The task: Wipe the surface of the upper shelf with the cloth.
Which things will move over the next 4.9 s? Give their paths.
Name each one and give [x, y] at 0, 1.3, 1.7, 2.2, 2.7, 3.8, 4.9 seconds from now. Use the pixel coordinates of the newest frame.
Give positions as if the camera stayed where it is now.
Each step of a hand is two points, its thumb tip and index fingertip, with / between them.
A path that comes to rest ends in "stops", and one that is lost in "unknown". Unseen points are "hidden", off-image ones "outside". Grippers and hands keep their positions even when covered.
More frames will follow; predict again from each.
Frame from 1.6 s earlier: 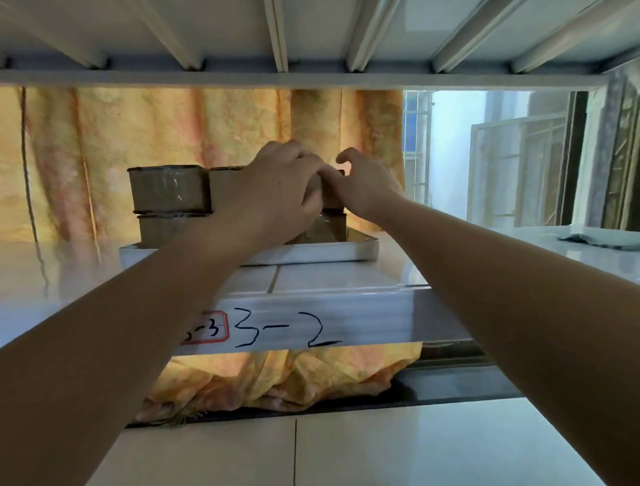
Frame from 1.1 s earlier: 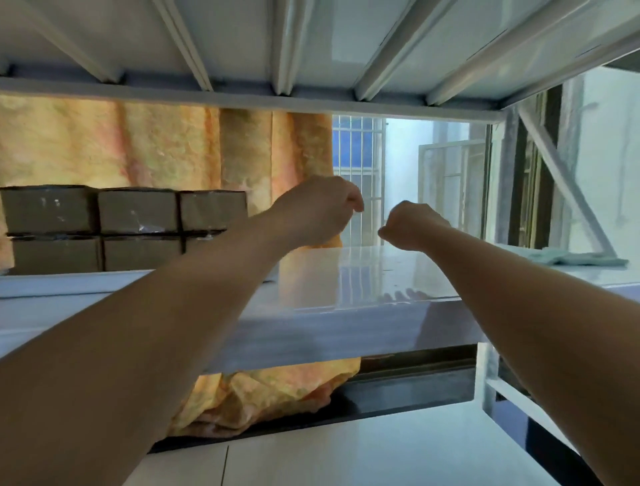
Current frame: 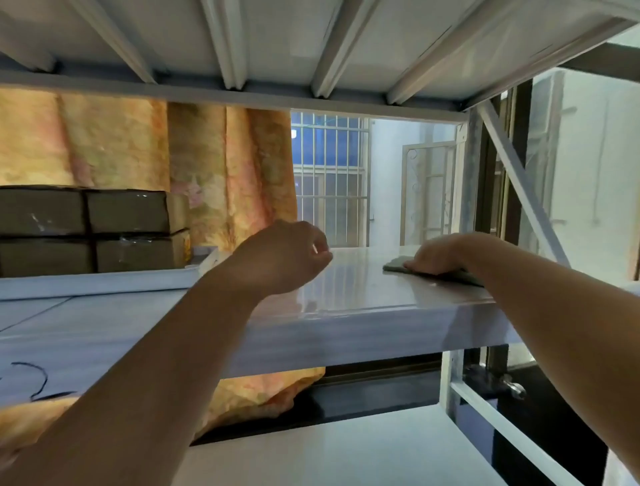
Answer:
green cleaning cloth: [432, 271] [293, 269] [357, 260] [368, 271] [219, 311] [163, 332] hidden
left hand: [332, 244]/[329, 252] [263, 254]/[276, 259] [276, 249]/[282, 254] [318, 329]/[297, 317] [262, 322]/[218, 327] [227, 334]/[220, 326] [273, 275]/[270, 277]
right hand: [403, 263]/[424, 273] [259, 272]/[269, 277] [337, 254]/[358, 254] [346, 261]/[378, 273] [258, 284]/[253, 275] [222, 292]/[234, 283] unknown

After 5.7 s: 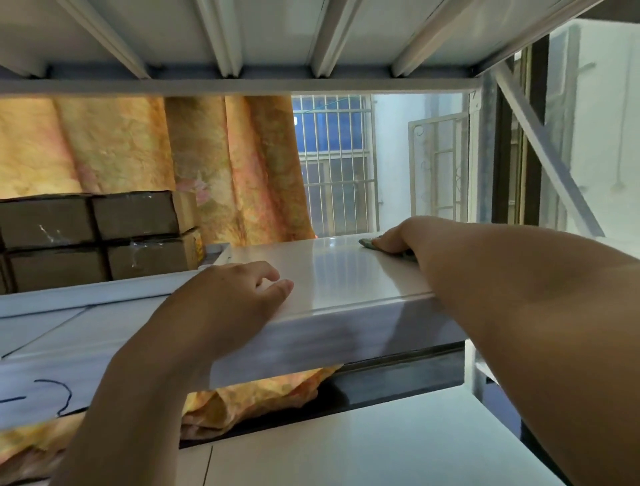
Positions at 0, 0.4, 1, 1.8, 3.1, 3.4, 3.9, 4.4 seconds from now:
green cleaning cloth: hidden [444, 251] [442, 260] hidden [348, 266] [364, 262] [424, 256] [474, 245]
left hand: [291, 269]/[290, 271] [286, 268]/[281, 292] [287, 270]/[270, 306] [226, 266]/[253, 233] [257, 264]/[245, 264] [279, 265]/[268, 265] [372, 262]/[385, 261] [387, 261]/[386, 283]

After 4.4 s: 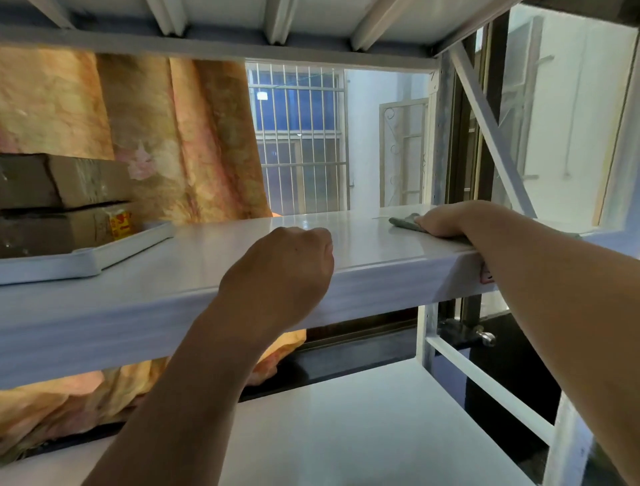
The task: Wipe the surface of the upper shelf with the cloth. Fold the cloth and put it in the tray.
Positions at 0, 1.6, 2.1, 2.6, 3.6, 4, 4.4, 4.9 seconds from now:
green cleaning cloth: [418, 224] hidden hidden [327, 247] [259, 223] [248, 210] [252, 180] [212, 185]
left hand: [321, 236]/[321, 259] [314, 241]/[306, 210] [306, 224]/[308, 231] [295, 245]/[287, 243] [216, 182]/[220, 177] [199, 159]/[199, 158] [176, 147]/[189, 148] [191, 138]/[195, 129]

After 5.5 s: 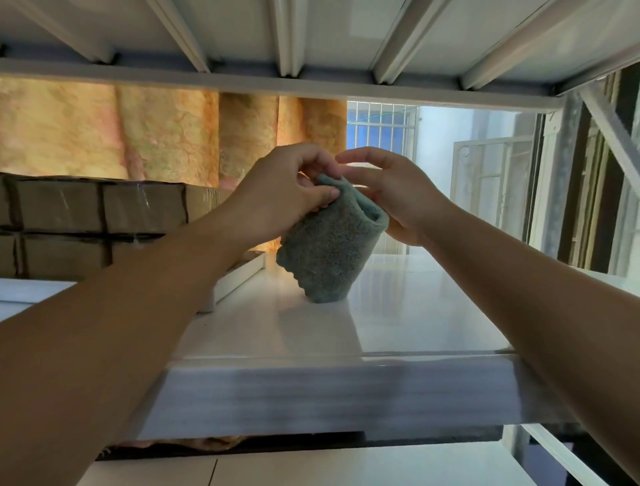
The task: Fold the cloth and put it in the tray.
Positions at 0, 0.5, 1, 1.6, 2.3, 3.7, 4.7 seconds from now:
green cleaning cloth: [332, 240] [332, 243] [339, 243] [337, 245] [297, 217] [335, 183] [353, 183]
left hand: [338, 191]/[345, 178] [331, 187]/[330, 182] [328, 187]/[322, 181] [330, 187]/[331, 152] [278, 152]/[280, 148] [306, 179]/[324, 171] [337, 200]/[347, 175]
right hand: [336, 175]/[333, 166] [335, 184]/[335, 172] [339, 186]/[327, 177] [332, 188]/[331, 181] [326, 204]/[338, 208] [357, 177]/[340, 170] [370, 177]/[353, 171]

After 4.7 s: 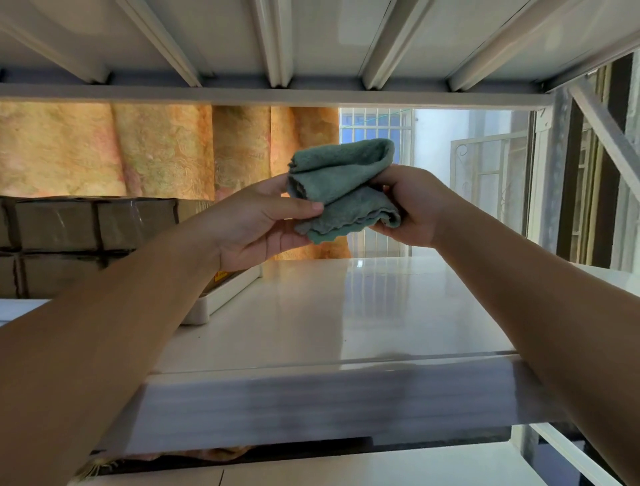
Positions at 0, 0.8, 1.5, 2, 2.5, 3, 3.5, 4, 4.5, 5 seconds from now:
green cleaning cloth: [342, 190] [336, 214] [324, 229] [319, 189] [330, 191] [329, 203] [333, 215] [319, 228] [322, 260] [324, 269]
left hand: [324, 209]/[335, 183] [328, 227]/[335, 208] [295, 197]/[300, 222] [295, 202]/[303, 191] [291, 184]/[313, 175] [294, 189]/[306, 179] [286, 171]/[297, 187] [302, 219]/[290, 198] [310, 264]/[314, 239] [308, 288]/[310, 275]
right hand: [358, 183]/[343, 178] [347, 195]/[352, 210] [338, 197]/[341, 217] [334, 189]/[323, 190] [362, 189]/[360, 174] [366, 209]/[363, 194] [367, 225]/[362, 215] [361, 222]/[327, 208] [342, 271]/[338, 260] [345, 289]/[346, 275]

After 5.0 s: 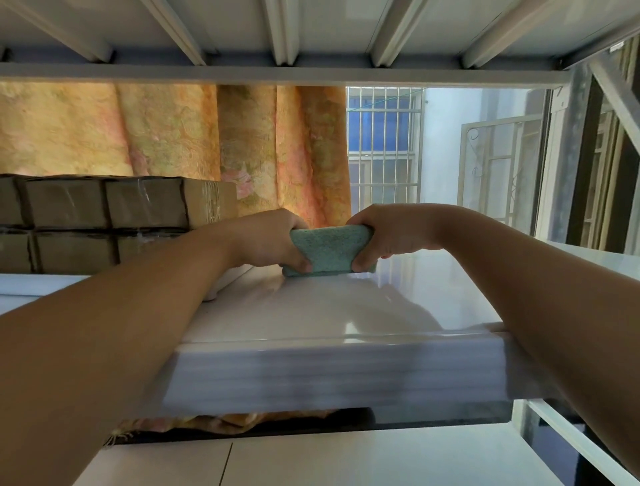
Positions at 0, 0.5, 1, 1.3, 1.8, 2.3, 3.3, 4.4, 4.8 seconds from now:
green cleaning cloth: [329, 250] [309, 199] [189, 206] [123, 226] [145, 260] [183, 262] [266, 252] [265, 255] [260, 254]
left hand: [314, 268]/[315, 255] [286, 211]/[291, 197] [154, 219]/[156, 208] [82, 245]/[100, 222] [70, 270]/[123, 242] [147, 263]/[163, 261] [234, 247]/[258, 234] [237, 275]/[251, 250] [246, 281]/[264, 242]
right hand: [350, 270]/[351, 256] [335, 213]/[328, 207] [231, 220]/[230, 213] [179, 230]/[164, 207] [215, 249]/[190, 250] [254, 244]/[232, 254] [287, 249]/[281, 244] [294, 272]/[281, 254] [277, 265]/[257, 249]

